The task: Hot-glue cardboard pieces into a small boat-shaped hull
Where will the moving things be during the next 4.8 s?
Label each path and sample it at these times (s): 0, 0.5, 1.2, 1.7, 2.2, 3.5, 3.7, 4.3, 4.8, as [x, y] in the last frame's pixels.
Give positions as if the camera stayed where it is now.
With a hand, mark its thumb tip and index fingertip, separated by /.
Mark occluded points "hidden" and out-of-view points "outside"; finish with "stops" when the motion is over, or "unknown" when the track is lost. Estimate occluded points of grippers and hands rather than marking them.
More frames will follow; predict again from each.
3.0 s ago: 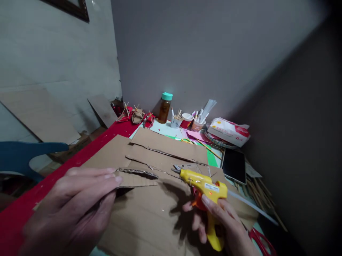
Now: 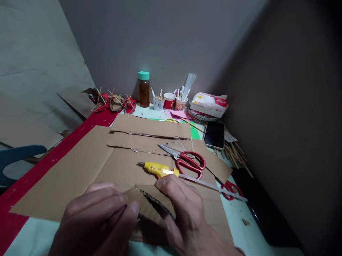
boat-shaped cardboard hull: [147, 210] [150, 199] [150, 202] [156, 199] [165, 199] [177, 213] [175, 209] [184, 219] [174, 215]
right hand: [165, 206]/[155, 201] [167, 206]/[156, 199] [169, 209]/[157, 198] [156, 215]/[159, 180] [175, 177]/[168, 176] [173, 177]/[166, 172] [187, 177]/[181, 179] [190, 193]/[192, 190] [189, 197]/[181, 179]

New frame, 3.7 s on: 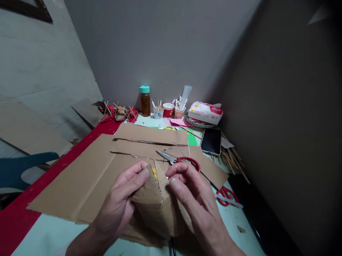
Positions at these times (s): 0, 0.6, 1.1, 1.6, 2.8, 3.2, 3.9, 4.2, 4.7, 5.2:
boat-shaped cardboard hull: [159, 203] [164, 209] [158, 207] [156, 214] [164, 216] [167, 218] [162, 218] [163, 217] [161, 218] [162, 221]
right hand: [170, 175]/[168, 179] [171, 188]/[174, 187] [169, 191]/[166, 177] [166, 200]/[164, 193] [171, 195]/[172, 208] [175, 191]/[178, 197] [172, 198]/[170, 203] [171, 200]/[170, 206] [169, 202]/[171, 211] [167, 200]/[171, 211]

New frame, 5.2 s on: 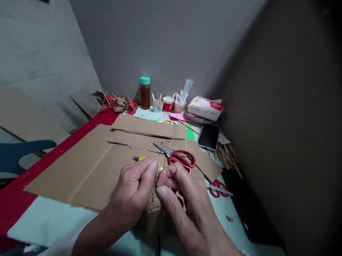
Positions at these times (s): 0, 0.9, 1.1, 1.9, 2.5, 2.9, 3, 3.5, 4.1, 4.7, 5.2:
boat-shaped cardboard hull: [153, 204] [155, 201] [154, 200] [154, 196] [157, 193] [158, 194] [158, 193] [155, 196] [146, 189] [154, 200] [157, 201]
left hand: [154, 162]/[150, 185] [155, 160]/[151, 181] [154, 159]/[150, 180] [151, 159]/[146, 181] [147, 158]/[145, 183] [148, 160]/[145, 185] [147, 160]/[145, 185] [146, 159]/[143, 183] [138, 154]/[140, 175] [149, 166]/[152, 188] [154, 169]/[156, 191]
right hand: [160, 186]/[163, 195] [160, 185]/[162, 189] [158, 197]/[159, 184] [157, 203]/[157, 186] [159, 205]/[157, 184] [163, 208]/[157, 182] [161, 208]/[156, 183] [155, 208]/[151, 189] [154, 209]/[155, 177] [161, 188]/[165, 192] [165, 182]/[169, 193]

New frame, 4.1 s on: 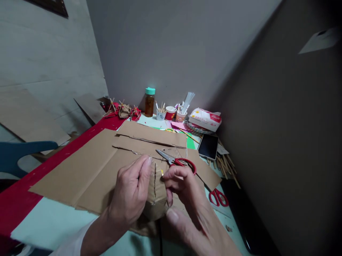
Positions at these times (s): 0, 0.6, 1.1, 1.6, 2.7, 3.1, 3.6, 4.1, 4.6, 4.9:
boat-shaped cardboard hull: [156, 192] [162, 203] [166, 203] [168, 205] [166, 216] [163, 221] [155, 199] [166, 189] [166, 189] [162, 186]
left hand: [148, 160]/[149, 179] [157, 171]/[160, 192] [162, 174]/[164, 195] [166, 177]/[168, 195] [169, 182]/[165, 201] [168, 185]/[164, 207] [160, 165]/[152, 183] [168, 157]/[165, 173] [165, 162]/[165, 176] [159, 160]/[168, 177]
right hand: [163, 210]/[163, 181] [169, 192]/[173, 196] [172, 186]/[176, 197] [169, 188]/[176, 198] [166, 200]/[176, 206] [164, 204]/[172, 211] [191, 170]/[178, 173] [171, 189]/[168, 198] [167, 191]/[181, 203] [160, 195]/[171, 207]

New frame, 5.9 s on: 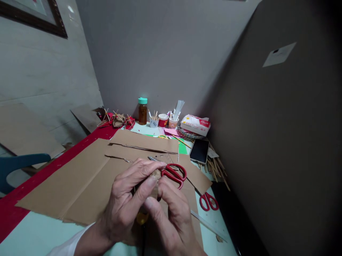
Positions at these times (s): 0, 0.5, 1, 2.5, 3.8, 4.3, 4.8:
boat-shaped cardboard hull: [151, 186] [153, 169] [145, 166] [147, 172] [151, 179] [148, 178] [152, 178]
left hand: [153, 176]/[169, 166] [154, 187]/[143, 148] [138, 174]/[143, 150] [149, 188]/[147, 151] [152, 197]/[153, 153] [136, 187]/[139, 156] [101, 146]/[99, 147]
right hand: [149, 197]/[152, 214] [159, 177]/[160, 189] [158, 173]/[158, 162] [158, 179]/[157, 188] [150, 191]/[153, 205] [160, 173]/[160, 184] [165, 168]/[164, 179]

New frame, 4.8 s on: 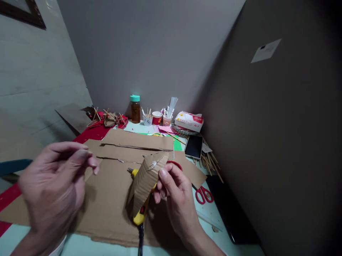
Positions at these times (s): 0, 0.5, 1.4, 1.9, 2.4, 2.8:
boat-shaped cardboard hull: [147, 178] [146, 181] [149, 168] [138, 172] [136, 184] [135, 184]
left hand: [89, 148]/[87, 150] [121, 162]/[119, 176] [140, 180]/[141, 151] [116, 179]/[135, 164] [122, 185]/[138, 171] [122, 186]/[139, 172]
right hand: [160, 166]/[160, 177] [161, 168]/[161, 179] [161, 166]/[160, 176] [159, 189]/[151, 183] [154, 189]/[145, 176] [152, 192]/[143, 183]

